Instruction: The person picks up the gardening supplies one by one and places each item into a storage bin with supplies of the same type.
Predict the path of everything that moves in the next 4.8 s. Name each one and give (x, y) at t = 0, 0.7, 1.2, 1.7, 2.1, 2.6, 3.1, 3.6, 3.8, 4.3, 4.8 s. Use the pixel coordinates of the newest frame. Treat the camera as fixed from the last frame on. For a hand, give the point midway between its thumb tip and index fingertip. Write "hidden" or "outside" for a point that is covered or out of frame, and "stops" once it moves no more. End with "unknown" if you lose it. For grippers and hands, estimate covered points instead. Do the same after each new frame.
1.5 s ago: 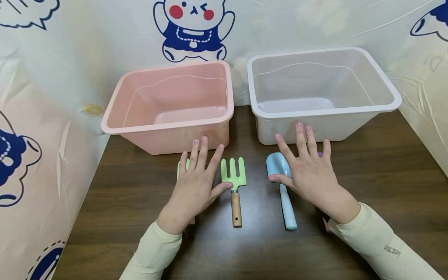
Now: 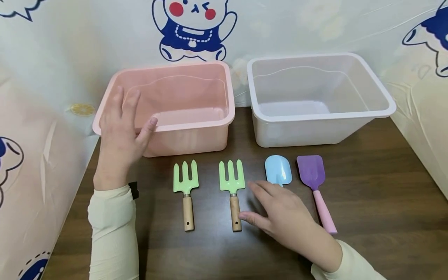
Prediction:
green garden fork with wooden handle: (234, 194) (232, 195) (233, 194) (232, 191) (239, 185) (242, 180) (245, 174) (250, 159) (251, 154) (250, 151) (253, 132)
left hand: (141, 105) (120, 105) (113, 107) (112, 106) (110, 107) (110, 108) (104, 110) (99, 111) unknown
right hand: (237, 200) (225, 212) (228, 218) (239, 209) (244, 200) (250, 194) (255, 188) (264, 174) (266, 168) (267, 162) (269, 145)

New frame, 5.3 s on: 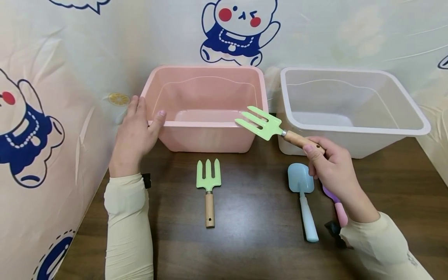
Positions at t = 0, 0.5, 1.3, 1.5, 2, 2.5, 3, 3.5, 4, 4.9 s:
green garden fork with wooden handle: (282, 133) (278, 128) (269, 122) (267, 121) (267, 121) (265, 120) (258, 117) (251, 114) (245, 109) (212, 44)
right hand: (295, 146) (289, 142) (277, 135) (274, 135) (274, 132) (272, 131) (266, 127) (257, 121) (254, 117) (223, 51)

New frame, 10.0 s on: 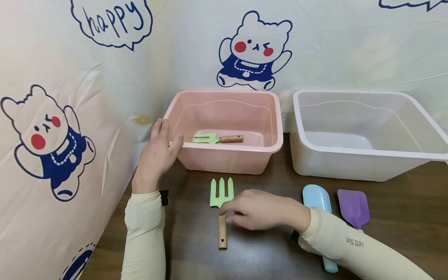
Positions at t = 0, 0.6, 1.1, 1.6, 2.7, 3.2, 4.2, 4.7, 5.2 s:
green garden fork with wooden handle: (222, 212) (222, 212) (223, 211) (226, 206) (228, 195) (228, 196) (221, 201) (220, 199) (219, 187)
right hand: (218, 219) (220, 244) (221, 249) (234, 237) (242, 204) (242, 206) (233, 200) (232, 194) (233, 183)

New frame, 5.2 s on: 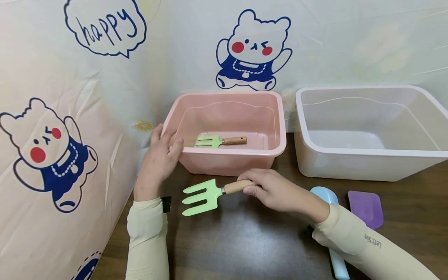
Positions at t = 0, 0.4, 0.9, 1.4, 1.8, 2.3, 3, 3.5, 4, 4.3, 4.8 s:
green garden fork with wooden handle: (222, 191) (222, 174) (219, 153) (211, 122) (204, 110) (204, 108) (212, 117) (225, 113) (233, 129) (234, 129) (235, 135)
right hand: (234, 188) (235, 174) (234, 155) (226, 123) (218, 109) (214, 109) (220, 117) (230, 113) (231, 119) (231, 113) (234, 112)

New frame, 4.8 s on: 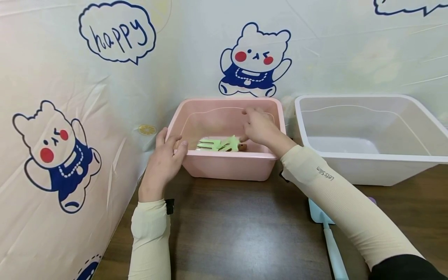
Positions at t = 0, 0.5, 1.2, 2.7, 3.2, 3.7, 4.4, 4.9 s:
light blue garden trowel: (328, 232) (328, 232) (328, 232) (328, 232) (328, 232) (328, 232) (318, 229) (295, 217)
left hand: (177, 139) (176, 139) (177, 139) (277, 149) (284, 155) (329, 216) (313, 263) (293, 227)
right hand: (236, 118) (235, 108) (294, 157) unknown

